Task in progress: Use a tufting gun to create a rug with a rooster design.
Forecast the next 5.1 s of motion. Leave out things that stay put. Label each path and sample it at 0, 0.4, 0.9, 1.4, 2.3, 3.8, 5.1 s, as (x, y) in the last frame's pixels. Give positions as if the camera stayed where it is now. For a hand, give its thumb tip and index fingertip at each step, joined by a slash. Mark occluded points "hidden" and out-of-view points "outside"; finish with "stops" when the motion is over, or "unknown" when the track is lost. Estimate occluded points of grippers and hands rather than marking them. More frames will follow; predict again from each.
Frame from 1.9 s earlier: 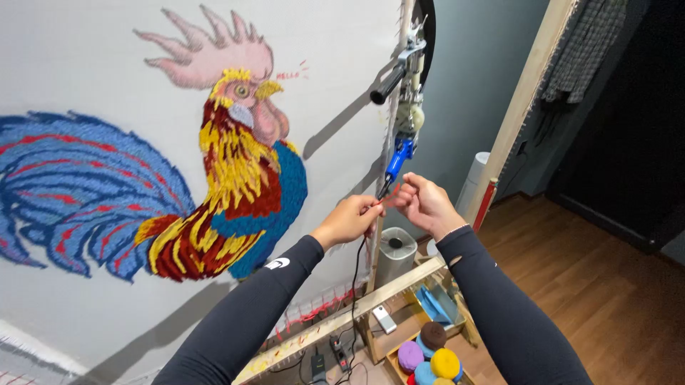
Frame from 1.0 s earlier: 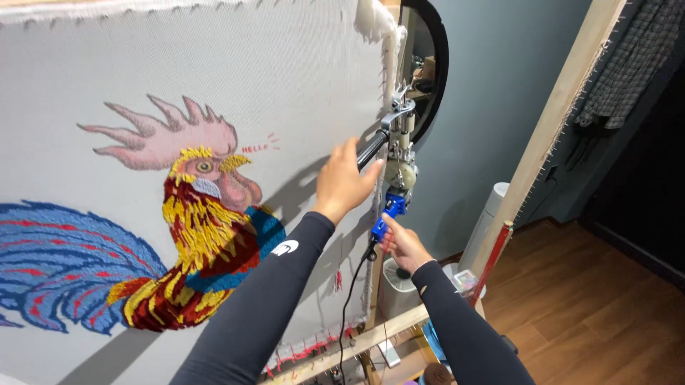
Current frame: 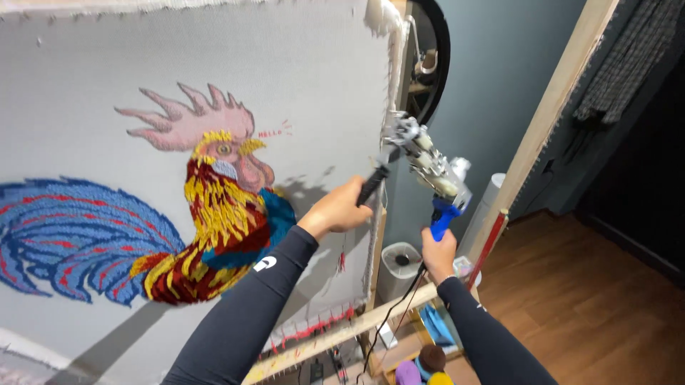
silver tufting gun with blue handle: (432, 169) (357, 217) (235, 363) outside outside outside outside
red yarn strand: (412, 296) (424, 296) (404, 281) (328, 305) (285, 329) (282, 359) (275, 359)
left hand: (367, 210)/(362, 192) (292, 215)/(293, 226) (280, 282)/(272, 299) (288, 321)/(279, 338) (301, 355)/(295, 367) (311, 365)/(315, 373) (306, 374)/(310, 380)
right hand: (426, 227)/(429, 236) (428, 268)/(426, 252) (405, 272)/(405, 274) (332, 290)/(326, 290) (300, 326)/(297, 323) (291, 361)/(288, 353) (271, 365)/(275, 360)

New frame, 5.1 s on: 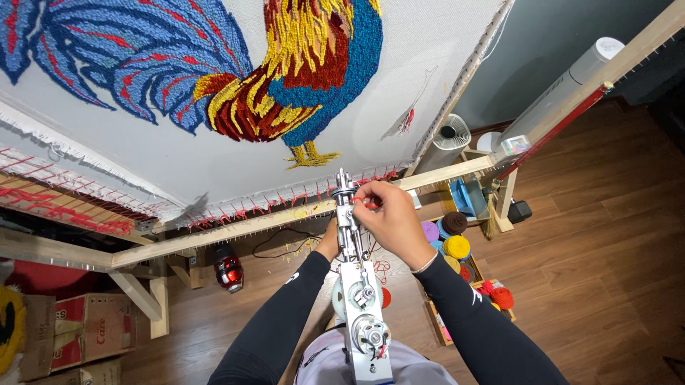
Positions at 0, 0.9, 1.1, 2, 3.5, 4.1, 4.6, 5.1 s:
silver tufting gun with blue handle: (359, 283) (338, 280) (328, 275) (338, 264) (340, 282) (336, 281) (329, 284) (332, 287)
red yarn strand: (360, 201) (346, 210) (336, 211) (349, 200) (357, 212) (346, 219) (334, 206) (331, 200)
wire yarn threader with red tassel: (411, 113) (411, 113) (416, 111) (336, 155) (328, 169) (305, 196) (297, 193) (300, 193)
left hand: (353, 220)/(356, 226) (354, 208)/(357, 200) (347, 208)/(349, 197) (357, 194)/(354, 201) (354, 217)/(358, 210) (343, 220)/(347, 207) (338, 206)/(338, 185) (330, 217)/(333, 218)
right hand: (356, 206)/(358, 201) (426, 115)/(427, 113) (438, 86)/(445, 81) (334, 156)/(328, 156) (337, 173)/(328, 164) (330, 167)/(324, 164) (346, 179)/(337, 174) (336, 212)/(331, 198)

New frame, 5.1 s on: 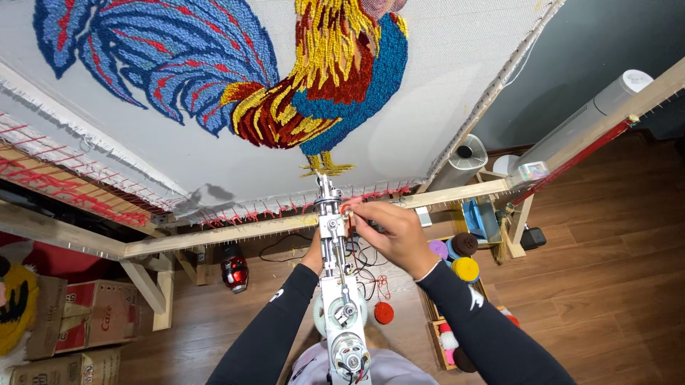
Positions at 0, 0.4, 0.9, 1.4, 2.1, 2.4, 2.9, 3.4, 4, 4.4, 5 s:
silver tufting gun with blue handle: (341, 296) (344, 300) (347, 300) (351, 293) (357, 298) (358, 303) (359, 305) (357, 303) (351, 296) (350, 296) (343, 291)
red yarn strand: (349, 209) (356, 205) (353, 205) (355, 198) (369, 211) (371, 209) (375, 205) (370, 196) (358, 213) (358, 214) (354, 209)
wire yarn threader with red tassel: (318, 199) (319, 196) (322, 193) (332, 191) (347, 183) (351, 194) (364, 190) (384, 196) (401, 215) (385, 219) (433, 171)
left hand: (345, 225)/(348, 226) (351, 227)/(356, 217) (357, 225)/(364, 222) (354, 216)/(366, 214) (367, 227)/(368, 230) (382, 227)/(373, 235) (388, 227)/(390, 226) (384, 225)/(387, 222) (375, 220)/(374, 205) (375, 219)/(376, 205) (366, 216)/(363, 218)
right hand: (357, 222)/(353, 206) (365, 216)/(370, 206) (362, 205)/(360, 193) (360, 192)/(355, 181) (347, 183)/(339, 172) (353, 185)/(344, 192) (368, 193)/(356, 192) (393, 197)/(386, 197) (411, 226)/(405, 228) (391, 220)/(383, 227) (457, 159)/(449, 156)

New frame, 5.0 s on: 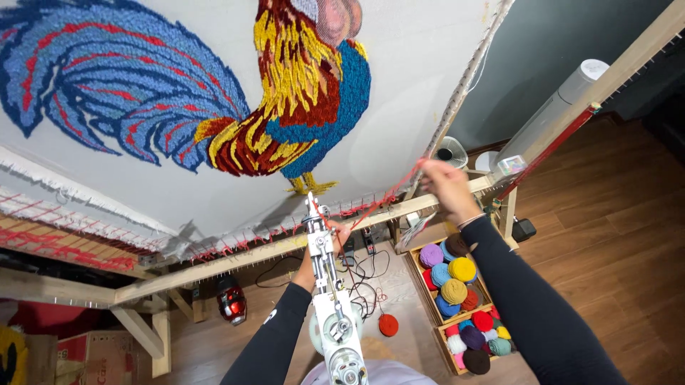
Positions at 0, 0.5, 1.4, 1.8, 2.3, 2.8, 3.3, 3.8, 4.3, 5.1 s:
silver tufting gun with blue handle: (333, 310) (316, 297) (316, 254) (345, 232) (378, 197) (382, 196) (381, 195) (386, 187) (400, 182) (390, 205)
red yarn strand: (334, 227) (309, 216) (323, 192) (337, 152) (425, 154) (454, 160) (461, 164) (461, 164) (347, 190) (302, 170)
wire yarn threader with red tassel: (405, 180) (418, 135) (421, 125) stops
left hand: (347, 232)/(344, 234) (331, 229)/(324, 229) (305, 194)/(309, 198) (305, 185)/(301, 188) (312, 163)/(308, 176) (314, 165)/(310, 179) (312, 168)/(310, 182) (319, 167)/(315, 178) (338, 183)/(330, 174) (332, 209)/(332, 209)
right hand: (426, 165)/(418, 163) (459, 89)/(460, 88) (360, 167)/(351, 155) (376, 164)/(369, 174) (530, 189)/(519, 195) (579, 202)/(568, 207) (590, 208)/(579, 214) (587, 208)/(576, 214) (467, 261)/(451, 226) (445, 250)/(447, 235)

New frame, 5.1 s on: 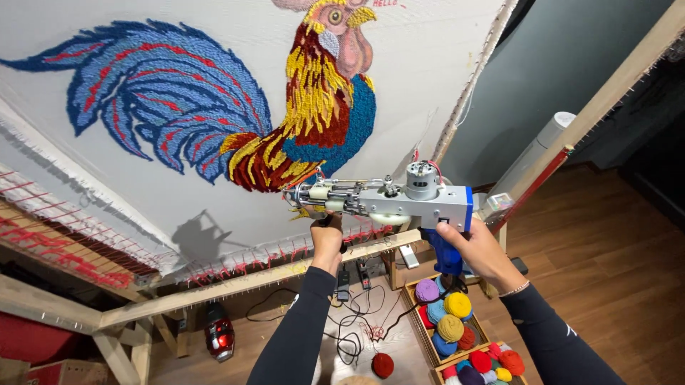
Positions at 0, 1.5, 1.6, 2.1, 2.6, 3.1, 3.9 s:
silver tufting gun with blue handle: (391, 203) (343, 187) (344, 187) (345, 189) (343, 187) (336, 182) (317, 169)
red yarn strand: (312, 176) (303, 182) (303, 182) (302, 185) (300, 188) (297, 186) (300, 182)
left hand: (337, 213)/(337, 213) (306, 178)/(310, 179) (308, 179)/(311, 179) (309, 178)/(312, 178) (308, 178)/(311, 178) (306, 172)/(308, 175) (293, 158)/(294, 163)
right hand: (439, 228)/(441, 223) (342, 233)/(339, 226) (341, 233)/(339, 226) (343, 235)/(340, 227) (339, 233)/(338, 224) (328, 224)/(327, 218) (298, 208)/(297, 209)

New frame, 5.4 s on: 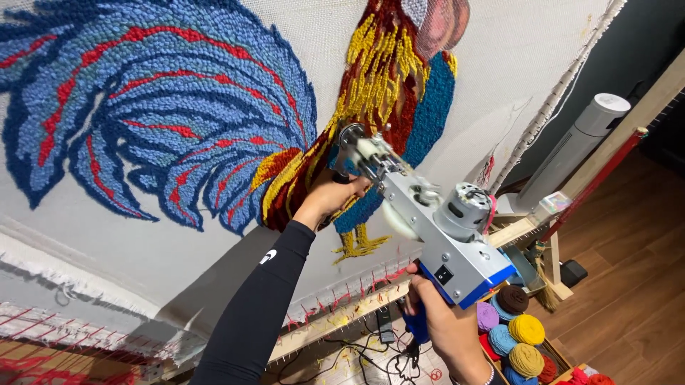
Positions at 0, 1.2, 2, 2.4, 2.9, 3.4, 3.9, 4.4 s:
silver tufting gun with blue handle: (413, 206) (477, 230) (486, 233) (479, 233) (474, 231) (468, 230) (460, 224) (416, 213)
red yarn strand: hidden (402, 232) (413, 227) (410, 230) (399, 237) (392, 241) (388, 242) (373, 240)
left hand: (367, 179)/(368, 188) (405, 213)/(408, 206) (347, 155)/(353, 153) (371, 206)/(370, 199) (409, 221)/(411, 225) (404, 229)/(395, 230) (401, 226)/(394, 229) (378, 195)/(380, 201)
right hand: (415, 277)/(410, 270) (501, 309)/(492, 314) (511, 310)/(498, 299) (505, 311)/(484, 285) (502, 311)/(491, 298) (496, 307)/(488, 305) (489, 300)/(482, 294) (434, 284)/(435, 286)

